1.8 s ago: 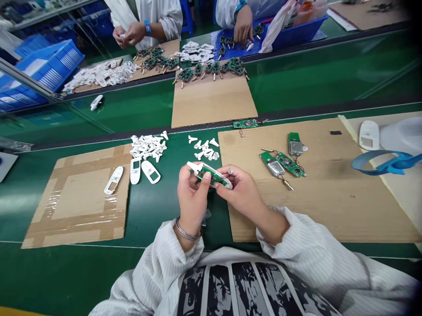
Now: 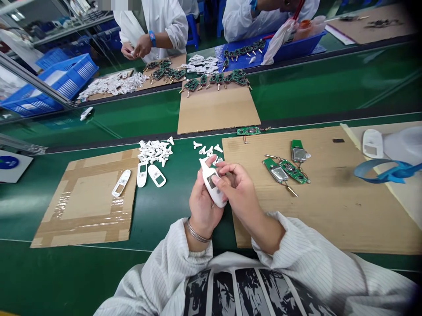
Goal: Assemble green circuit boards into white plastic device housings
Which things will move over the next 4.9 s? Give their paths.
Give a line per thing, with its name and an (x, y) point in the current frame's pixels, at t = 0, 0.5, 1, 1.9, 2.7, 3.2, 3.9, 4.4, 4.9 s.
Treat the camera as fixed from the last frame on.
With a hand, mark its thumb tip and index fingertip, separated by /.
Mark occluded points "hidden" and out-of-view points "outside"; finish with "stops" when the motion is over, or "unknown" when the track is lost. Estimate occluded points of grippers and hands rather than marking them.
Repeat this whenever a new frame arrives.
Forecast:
white device housing with fitted circuit board: (213, 184) (204, 171) (164, 114) (51, 132) stops
green circuit board with display: (249, 131) (249, 131) (249, 131) (244, 130) (218, 177) (194, 175) (206, 171) (207, 175) (212, 180)
left hand: (202, 168)/(216, 157) (192, 153)/(214, 153) (169, 108)/(165, 105) (203, 160)/(204, 156) (217, 172)/(222, 162) (188, 167)/(197, 157) (202, 173)/(201, 165) (204, 176)/(206, 166) (210, 182)/(216, 174)
right hand: (214, 176)/(219, 175) (232, 176)/(229, 163) (300, 166)/(295, 167) (249, 134)/(254, 130) (233, 160)/(230, 152) (216, 167)/(213, 160) (210, 176)/(207, 170) (215, 175)/(213, 168) (215, 175)/(214, 178)

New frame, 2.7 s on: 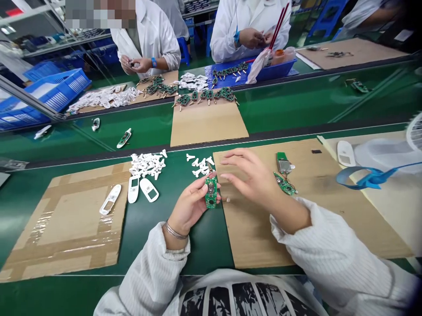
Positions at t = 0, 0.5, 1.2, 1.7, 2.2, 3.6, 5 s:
green circuit board with display: (211, 190) (187, 189) (199, 184) (200, 189) (205, 195) (197, 202) (201, 200)
left hand: (210, 186)/(215, 175) (181, 182)/(190, 170) (195, 187)/(194, 178) (197, 191)/(199, 180) (203, 197)/(209, 187) unknown
right hand: (225, 173)/(222, 166) (209, 179)/(206, 172) (204, 190)/(201, 184) (207, 189)/(205, 183) (208, 189)/(207, 192) (184, 214)/(185, 197) (226, 190)/(222, 190)

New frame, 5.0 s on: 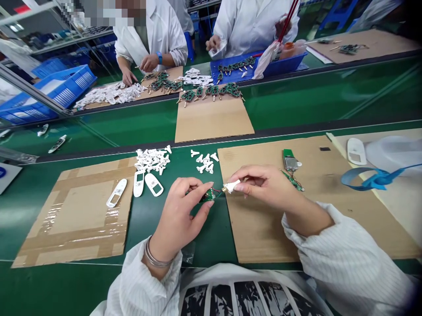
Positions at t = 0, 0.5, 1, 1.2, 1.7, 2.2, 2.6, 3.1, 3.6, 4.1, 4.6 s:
green circuit board with display: (206, 194) (209, 194) (208, 193) (206, 193) (206, 192) (206, 191) (213, 193) (214, 199) (212, 201) (221, 184) (221, 187)
small white plastic tip: (231, 186) (225, 190) (225, 188) (227, 187) (227, 190) (227, 188) (229, 188) (229, 196) (226, 196) (239, 181) (240, 183)
white plastic housing shell: (154, 184) (154, 184) (154, 184) (154, 184) (154, 184) (154, 184) (154, 184) (154, 184) (154, 184) (154, 185) (169, 183)
left hand: (209, 201)/(216, 185) (210, 200)/(216, 184) (211, 199)/(217, 187) (210, 199)/(217, 194) (210, 196)/(216, 195) (211, 196)/(218, 191) (216, 199)/(216, 194) (220, 204)/(220, 198) (222, 205)/(214, 192) (151, 178)/(143, 181) (157, 178)/(161, 172)
right hand: (232, 185)/(228, 185) (224, 192)/(224, 189) (225, 190)/(224, 185) (226, 188)/(226, 184) (226, 191)/(225, 188) (227, 189)/(225, 185) (230, 189)/(226, 188) (227, 194)/(223, 195) (222, 202)/(212, 197) (235, 184)/(228, 178) (236, 186)/(228, 179)

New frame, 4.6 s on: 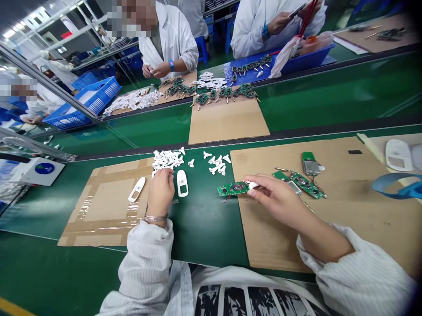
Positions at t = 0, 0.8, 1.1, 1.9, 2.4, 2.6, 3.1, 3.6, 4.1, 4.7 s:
green circuit board with display: (233, 189) (228, 207) (230, 210) (235, 204) (235, 210) (233, 217) (228, 206) (223, 198) (230, 192) (231, 187)
small white plastic tip: (253, 185) (244, 198) (246, 202) (251, 200) (251, 207) (247, 214) (245, 231) (215, 177) (216, 177) (217, 172)
white plastic housing shell: (183, 183) (222, 209) (228, 211) (235, 204) (236, 209) (235, 216) (239, 230) (224, 197) (230, 190) (230, 187)
left hand: (172, 177)/(175, 172) (224, 193)/(236, 196) (232, 196)/(241, 197) (238, 211)/(247, 198) (239, 216)/(248, 203) (246, 230)/(248, 207) (244, 242)/(244, 224) (214, 182)/(219, 184) (218, 179)/(219, 183) (237, 186)/(221, 176)
right hand: (249, 188)/(240, 180) (246, 199)/(231, 195) (247, 203)/(232, 197) (249, 204)/(246, 199) (247, 208)/(247, 205) (244, 215)/(244, 211) (245, 229)/(248, 225) (249, 190)/(241, 192) (228, 198)/(237, 200) (237, 192)/(235, 194)

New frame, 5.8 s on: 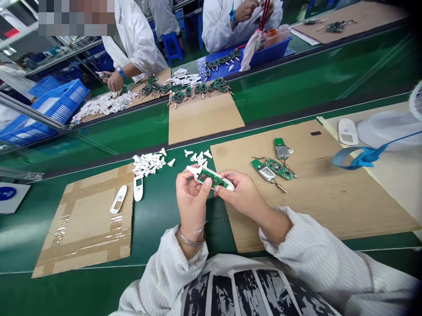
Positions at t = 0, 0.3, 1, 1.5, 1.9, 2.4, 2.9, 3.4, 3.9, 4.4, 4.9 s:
green circuit board with display: (213, 180) (212, 180) (199, 173) hidden hidden hidden hidden hidden hidden (130, 134) (130, 134)
small white plastic tip: (193, 170) (191, 171) (186, 166) (193, 168) (195, 167) (211, 170) (150, 117) (151, 123) (146, 123) (135, 125) (135, 125)
white plastic housing shell: (214, 179) (213, 179) (198, 173) (203, 186) (206, 187) (213, 195) (149, 121) (149, 126) (143, 128) (130, 134) (130, 134)
green circuit board with display: (264, 170) (264, 170) (264, 170) (264, 170) (264, 170) (264, 170) (264, 170) (264, 170) (264, 170) (264, 168) (217, 199)
left hand: (210, 179)/(196, 174) (209, 178)/(195, 175) (203, 171)/(191, 168) (204, 175)/(207, 165) (206, 175)/(207, 172) (220, 192)/(226, 178) (154, 116)/(151, 118) (150, 121)/(144, 121) (155, 134)/(153, 122) (166, 180)/(168, 174) (200, 173)/(216, 181)
right hand: (215, 188)/(213, 185) (214, 187)/(213, 190) (203, 208)/(194, 209) (208, 177)/(210, 181) (208, 178)/(214, 179) (206, 190)/(211, 175) (240, 167)/(240, 167) (241, 169)/(234, 169) (254, 225)/(241, 221) (269, 179)/(275, 172) (227, 188)/(217, 193)

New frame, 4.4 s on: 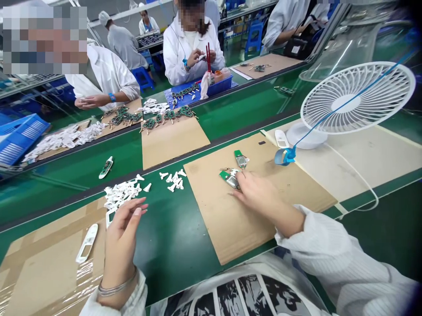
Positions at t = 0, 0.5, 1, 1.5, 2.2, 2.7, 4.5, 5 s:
green circuit board with display: (229, 178) (189, 216) (177, 207) (182, 208) (181, 206) (184, 205) (169, 209) (148, 225)
left hand: (140, 208)/(142, 201) (171, 195)/(188, 198) (181, 207)/(179, 203) (179, 206)/(189, 197) (179, 204)/(187, 196) (185, 208)/(192, 198) (161, 198)/(163, 196) (142, 215)/(151, 208)
right hand: (235, 187)/(237, 180) (195, 203)/(188, 210) (194, 190)/(189, 192) (187, 201)/(184, 203) (190, 199)/(187, 202) (192, 197)/(190, 207) (163, 221)/(156, 205) (156, 178)/(156, 176)

